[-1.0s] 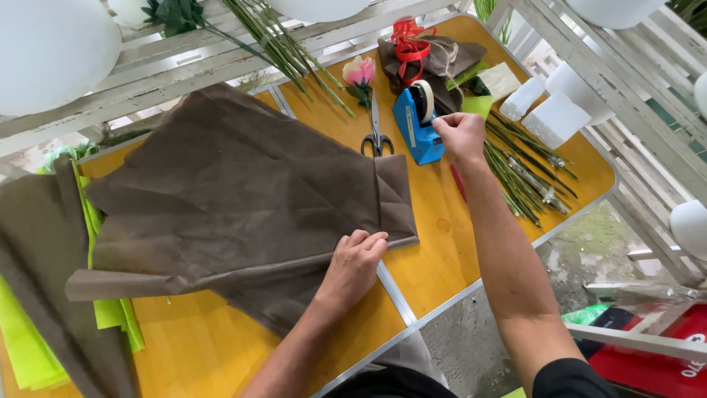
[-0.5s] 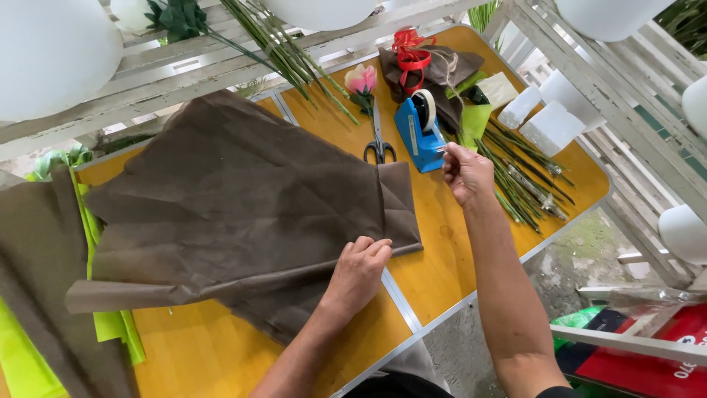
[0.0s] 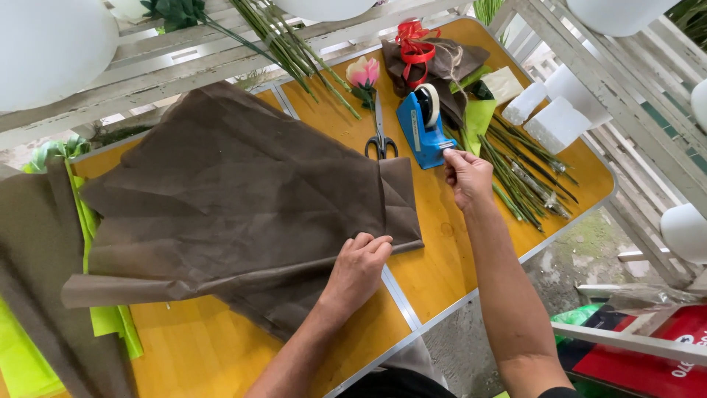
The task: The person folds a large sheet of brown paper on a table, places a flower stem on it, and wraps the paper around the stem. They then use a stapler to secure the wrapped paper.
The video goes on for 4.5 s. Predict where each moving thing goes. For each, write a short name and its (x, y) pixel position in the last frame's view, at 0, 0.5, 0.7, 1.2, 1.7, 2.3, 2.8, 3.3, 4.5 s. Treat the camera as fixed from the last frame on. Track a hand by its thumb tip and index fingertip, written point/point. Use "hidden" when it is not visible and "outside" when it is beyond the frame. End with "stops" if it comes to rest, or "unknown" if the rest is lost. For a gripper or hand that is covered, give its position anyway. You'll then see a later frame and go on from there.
piece of clear tape: (445, 148) (425, 205) (409, 235) (409, 239) (413, 238) (406, 234) (403, 237) stops
right hand: (443, 151)/(446, 154) (426, 203)/(424, 191) (412, 238)/(423, 217) (419, 247)/(421, 216) (418, 259)/(430, 219) (419, 238)/(429, 233) (416, 235)/(423, 227) (415, 235)/(422, 226) (411, 247)/(424, 217)

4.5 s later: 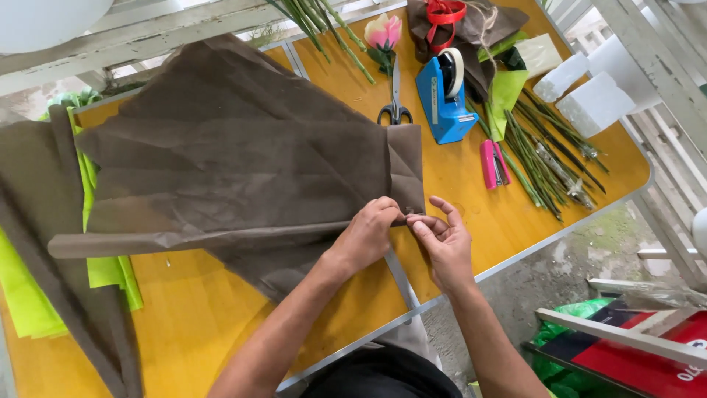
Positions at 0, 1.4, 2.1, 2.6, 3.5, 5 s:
left hand: (384, 229)/(399, 226) (407, 210)/(409, 212) (405, 207)/(405, 212) (408, 214)/(400, 216) (406, 215)/(402, 216) (401, 223)/(394, 225)
right hand: (416, 225)/(433, 196) (468, 205)/(468, 196) (414, 223)/(411, 227) (411, 222)/(408, 229) (413, 225)/(421, 210) (418, 224)/(404, 214)

